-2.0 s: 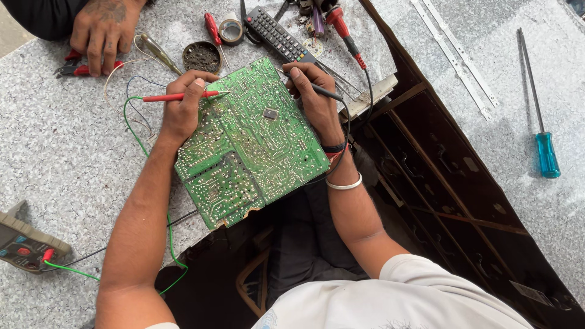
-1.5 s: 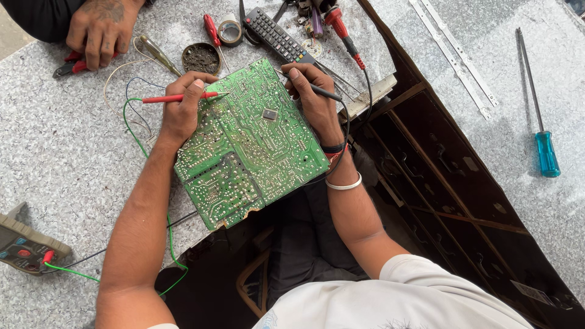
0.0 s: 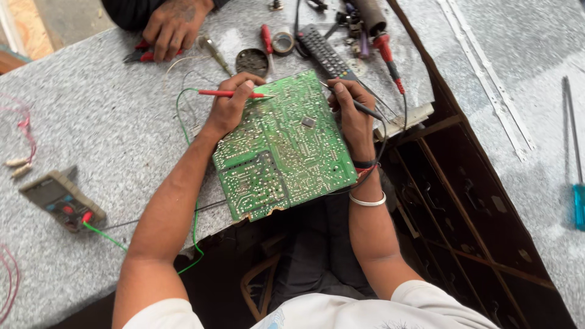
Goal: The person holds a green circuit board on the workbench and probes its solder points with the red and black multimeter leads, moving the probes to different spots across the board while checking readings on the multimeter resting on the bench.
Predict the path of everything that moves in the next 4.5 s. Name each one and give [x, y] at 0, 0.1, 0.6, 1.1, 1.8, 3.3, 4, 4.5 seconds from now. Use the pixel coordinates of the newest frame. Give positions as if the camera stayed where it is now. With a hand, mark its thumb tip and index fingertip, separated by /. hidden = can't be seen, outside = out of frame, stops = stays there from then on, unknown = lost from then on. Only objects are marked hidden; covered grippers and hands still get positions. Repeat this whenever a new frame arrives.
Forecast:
red multimeter probe: [231, 93] [233, 93] [234, 91] [227, 95] [225, 97] [227, 96] [223, 98] [219, 100]
black multimeter probe: [358, 105] [358, 105] [360, 103] [355, 107] [354, 108] [354, 106] [372, 118] [347, 127]
left hand: [250, 84]/[260, 87] [251, 83]/[261, 85] [252, 80]/[263, 84] [246, 85]/[257, 87] [245, 86]/[256, 89] [246, 85]/[257, 88] [244, 87]/[255, 90] [240, 90]/[251, 91]
right hand: [338, 85]/[329, 83] [338, 85]/[330, 84] [335, 84]/[327, 88] [332, 90]/[324, 93] [331, 90]/[322, 94] [332, 89]/[324, 94] [350, 105]/[349, 101] [317, 122]/[313, 118]

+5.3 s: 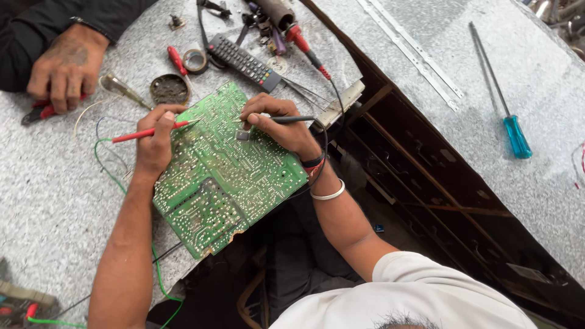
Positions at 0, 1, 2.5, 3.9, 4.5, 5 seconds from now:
red multimeter probe: [150, 132] [152, 129] [152, 129] [157, 127] [163, 124] [165, 116]
black multimeter probe: [282, 119] [282, 117] [281, 119] [286, 118] [288, 113] [293, 107]
green circuit board: [227, 168] [227, 167] [228, 167] [228, 165] [231, 161] [235, 154]
left hand: [170, 114]/[184, 112] [172, 113]/[185, 112] [172, 112]/[186, 111] [175, 109]/[188, 108] [179, 108]/[191, 106] [182, 102]/[192, 102]
right hand: [250, 119]/[244, 118] [251, 116]/[245, 117] [250, 127]/[247, 122] [253, 125]/[251, 119] [255, 119]/[253, 116] [261, 110]/[258, 107]

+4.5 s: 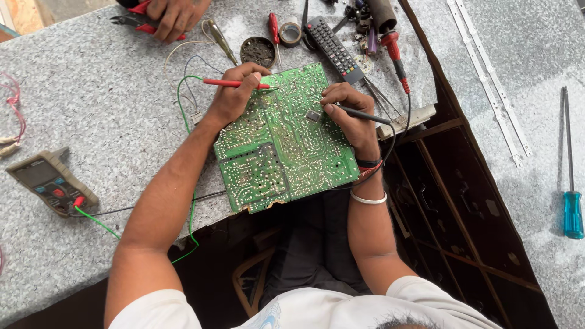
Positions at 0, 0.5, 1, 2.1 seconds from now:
red multimeter probe: [237, 84] [242, 78] [248, 74] [225, 90]
black multimeter probe: [358, 113] [364, 109] [377, 103] [358, 118]
green circuit board: [285, 139] [290, 134] [297, 130] [278, 149]
left hand: [258, 75]/[267, 77] [262, 70]/[268, 74] [269, 64]/[275, 71] [248, 81]/[253, 87]
right hand: [325, 109]/[324, 105] [333, 102]/[330, 99] [351, 83]/[346, 81] [331, 101]/[327, 99]

